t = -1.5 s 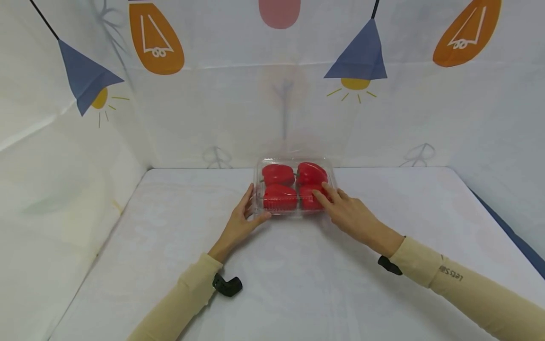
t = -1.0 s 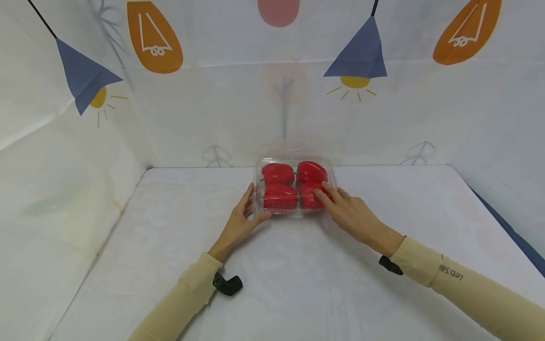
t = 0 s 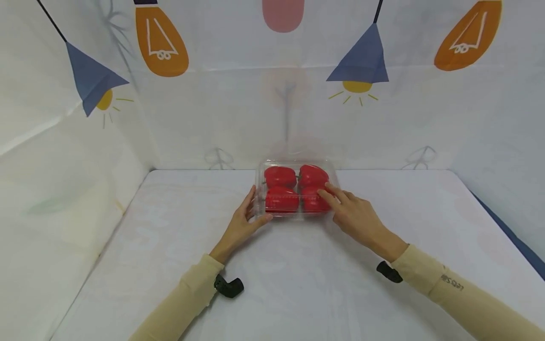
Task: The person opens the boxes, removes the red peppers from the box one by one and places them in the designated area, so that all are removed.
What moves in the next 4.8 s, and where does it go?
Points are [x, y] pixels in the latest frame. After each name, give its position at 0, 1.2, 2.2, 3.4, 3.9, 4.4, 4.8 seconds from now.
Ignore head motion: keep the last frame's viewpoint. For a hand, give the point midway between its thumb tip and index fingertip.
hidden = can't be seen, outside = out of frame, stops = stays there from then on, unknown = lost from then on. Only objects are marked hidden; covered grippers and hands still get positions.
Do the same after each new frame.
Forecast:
clear plastic clamshell box: [298, 188] [299, 184] [299, 178] [299, 171] stops
right hand: [330, 204] [345, 170] [341, 157] [337, 148] [336, 148] [337, 148] [338, 153]

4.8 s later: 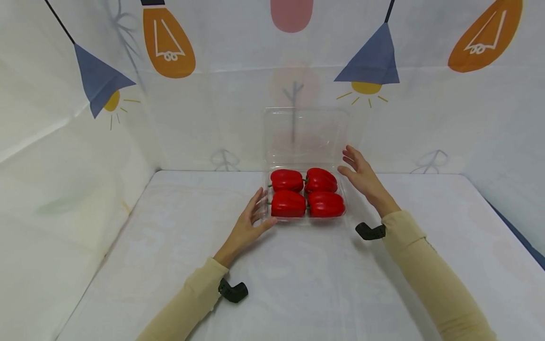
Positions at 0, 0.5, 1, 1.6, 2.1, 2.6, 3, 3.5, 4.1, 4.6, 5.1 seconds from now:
right hand: [346, 155] [344, 166] [341, 174] [336, 184] [335, 192] [329, 202] stops

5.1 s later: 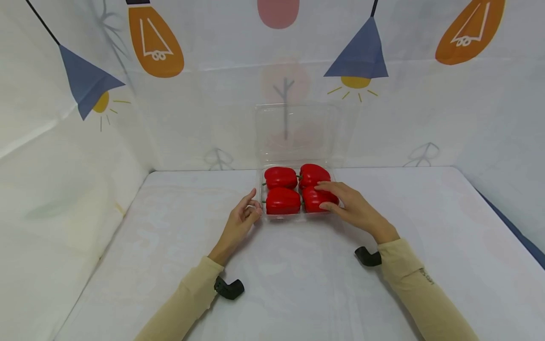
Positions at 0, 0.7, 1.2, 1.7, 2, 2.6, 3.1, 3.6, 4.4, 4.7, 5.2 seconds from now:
red bell pepper: [320, 199] [320, 198] [321, 198] [321, 197] [321, 197] [321, 196] [323, 195] [326, 191] [329, 188] stops
right hand: [321, 200] [322, 199] [324, 201] [325, 200] [325, 200] [325, 200] [328, 196] [332, 192] [338, 185] stops

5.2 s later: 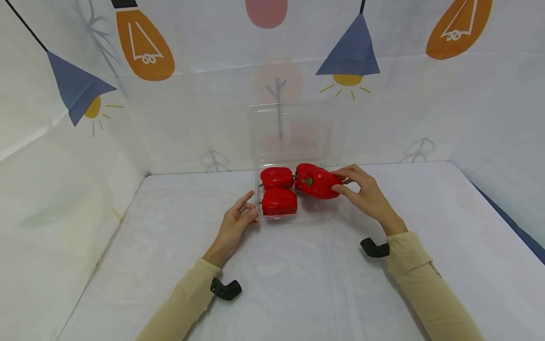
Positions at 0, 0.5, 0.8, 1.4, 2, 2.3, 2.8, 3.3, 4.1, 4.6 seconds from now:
red bell pepper: [324, 184] [328, 176] [333, 172] [339, 168] [342, 167] [344, 167] [350, 168] [352, 169] [355, 175] [354, 176]
right hand: [335, 183] [342, 177] [348, 172] [355, 168] [359, 166] [362, 166] [367, 166] [369, 168] [372, 173] [369, 175]

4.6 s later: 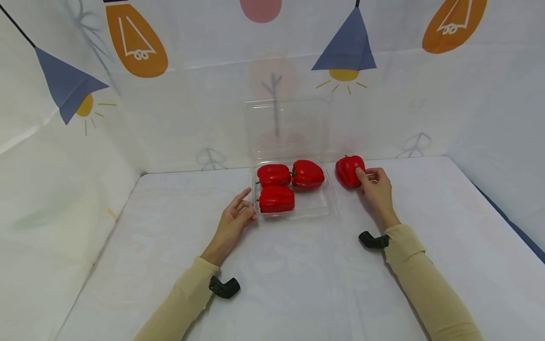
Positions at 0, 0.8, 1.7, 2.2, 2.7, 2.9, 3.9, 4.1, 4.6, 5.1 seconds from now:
right hand: [366, 171] [366, 171] [368, 170] [369, 170] [365, 171] [361, 172] [349, 172] [345, 171] [328, 173] [315, 175]

